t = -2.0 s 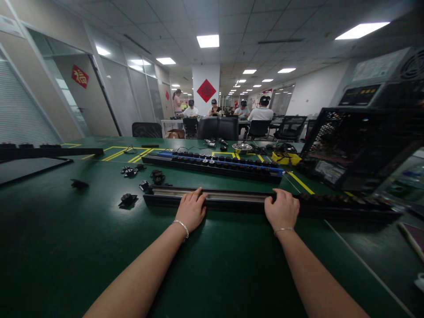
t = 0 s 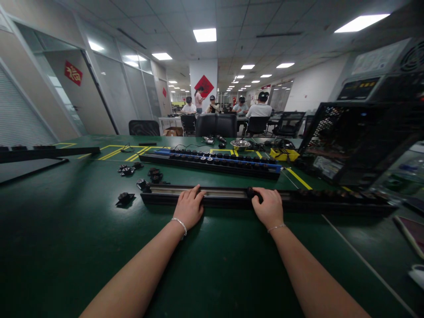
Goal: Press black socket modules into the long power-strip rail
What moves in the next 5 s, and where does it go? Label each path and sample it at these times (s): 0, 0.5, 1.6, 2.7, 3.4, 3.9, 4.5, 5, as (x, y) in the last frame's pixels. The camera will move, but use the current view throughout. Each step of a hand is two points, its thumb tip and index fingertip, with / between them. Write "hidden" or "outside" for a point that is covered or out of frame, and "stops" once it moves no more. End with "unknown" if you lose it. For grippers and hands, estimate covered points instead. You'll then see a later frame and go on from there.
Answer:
black socket module: (251, 193) (243, 192) (233, 192) (225, 191) (218, 191) (215, 190) (208, 190) (206, 190)
left hand: (201, 205)/(206, 192) (201, 205)/(206, 192) (201, 205)/(206, 193) (206, 211)/(217, 196) (211, 212)/(223, 195) (212, 210)/(220, 193) (210, 207)/(212, 193) (208, 208)/(212, 191)
right hand: (256, 196)/(252, 191) (250, 198)/(244, 190) (238, 201)/(235, 189) (230, 207)/(228, 190) (228, 211)/(223, 191) (230, 210)/(221, 193) (231, 211)/(222, 195) unknown

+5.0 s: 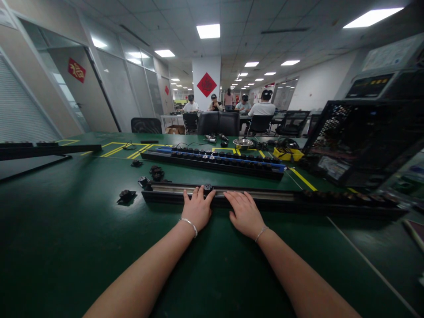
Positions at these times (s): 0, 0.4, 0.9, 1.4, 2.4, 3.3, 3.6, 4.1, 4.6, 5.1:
black socket module: (207, 189) (200, 188) (191, 187) (187, 187) (181, 187) (161, 185) (155, 184) (149, 184) (142, 184) (132, 189)
left hand: (209, 207)/(214, 190) (204, 201)/(206, 190) (195, 198)/(198, 190) (190, 197)/(194, 190) (183, 199)/(188, 185) (164, 196)/(167, 184) (160, 197)/(162, 183) (155, 195)/(157, 183) (146, 194)/(149, 182) (142, 196)/(142, 187)

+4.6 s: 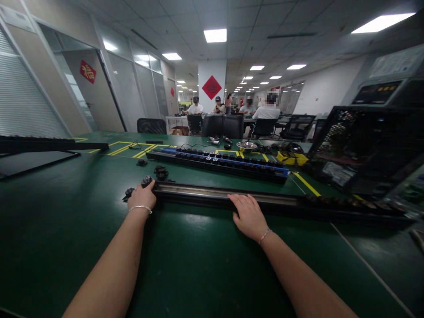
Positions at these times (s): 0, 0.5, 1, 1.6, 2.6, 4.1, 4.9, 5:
black socket module: (146, 183) (137, 187) (135, 190) (135, 193) (135, 193) (135, 193) hidden hidden
black socket module: hidden hidden hidden hidden hidden (271, 199) (258, 199) (257, 199)
left hand: (150, 193)/(154, 181) (147, 195)/(146, 185) (145, 194)/(142, 190) (202, 200)/(203, 188) (193, 210)/(199, 193) (193, 209)/(200, 194) (221, 217)/(228, 199) (235, 219)/(241, 199)
right hand: (236, 212)/(228, 197) (236, 212)/(228, 197) (236, 212)/(228, 197) (278, 196)/(289, 186) (285, 199)/(298, 192) (268, 200)/(274, 194) (258, 204)/(261, 193) (257, 206)/(261, 193)

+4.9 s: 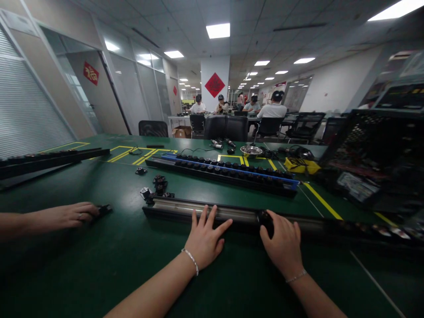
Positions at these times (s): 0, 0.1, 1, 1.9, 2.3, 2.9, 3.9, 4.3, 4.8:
black socket module: (265, 219) (264, 220) (253, 214) (224, 210) (216, 208) (208, 207) (197, 206) (186, 204) (180, 203)
left hand: (223, 239)/(231, 220) (238, 243)/(246, 221) (260, 236)/(261, 216) (226, 230)/(231, 211) (218, 227)/(222, 210) (207, 225)/(214, 209) (195, 225)/(202, 207) (184, 222)/(191, 206) (179, 221)/(186, 205)
right hand: (265, 226)/(267, 212) (264, 228)/(268, 212) (270, 232)/(264, 215) (271, 234)/(264, 218) (271, 233)/(264, 220) (272, 234)/(265, 225) stops

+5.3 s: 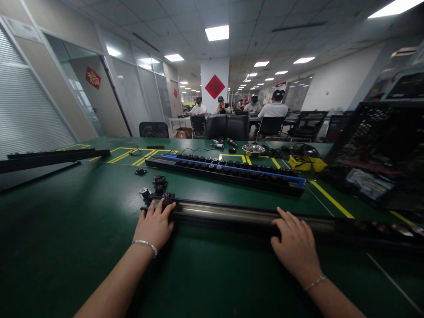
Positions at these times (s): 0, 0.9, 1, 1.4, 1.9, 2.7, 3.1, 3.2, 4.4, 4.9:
black socket module: (168, 201) (151, 198) (149, 198) (145, 195) (141, 196) (136, 200) (127, 211) (127, 211) (127, 211) hidden
black socket module: hidden hidden hidden hidden hidden hidden (359, 226) (359, 227) (331, 223) (306, 219)
left hand: (170, 220)/(173, 203) (152, 215)/(154, 201) (150, 214)/(153, 201) (149, 214)/(153, 198) (143, 212)/(148, 195) (142, 197)/(139, 188) (200, 225)/(206, 208) (201, 225)/(207, 210) (196, 226)/(206, 211) (196, 226)/(206, 211)
right hand: (278, 235)/(273, 226) (277, 235)/(272, 226) (277, 235)/(272, 226) (278, 235)/(273, 226) (277, 234)/(273, 226) (314, 222)/(311, 209) (351, 225)/(366, 220) (352, 224)/(364, 219) (333, 221)/(329, 214) (317, 221)/(311, 212)

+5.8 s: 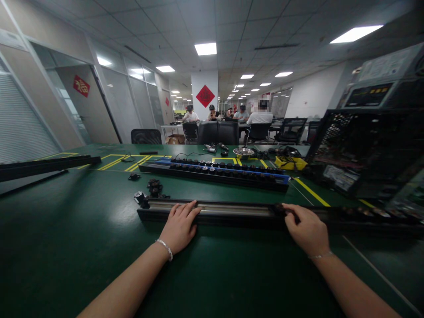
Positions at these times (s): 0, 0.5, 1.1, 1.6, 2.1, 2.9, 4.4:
black socket module: (279, 210) (272, 209) (260, 209) (258, 208) (254, 208) (242, 207) (228, 207)
right hand: (290, 213)/(284, 207) (284, 217)/(276, 209) (274, 221)/(263, 210) (273, 222)/(262, 210) (270, 225)/(258, 209) (258, 231)/(245, 209) (247, 232)/(232, 206)

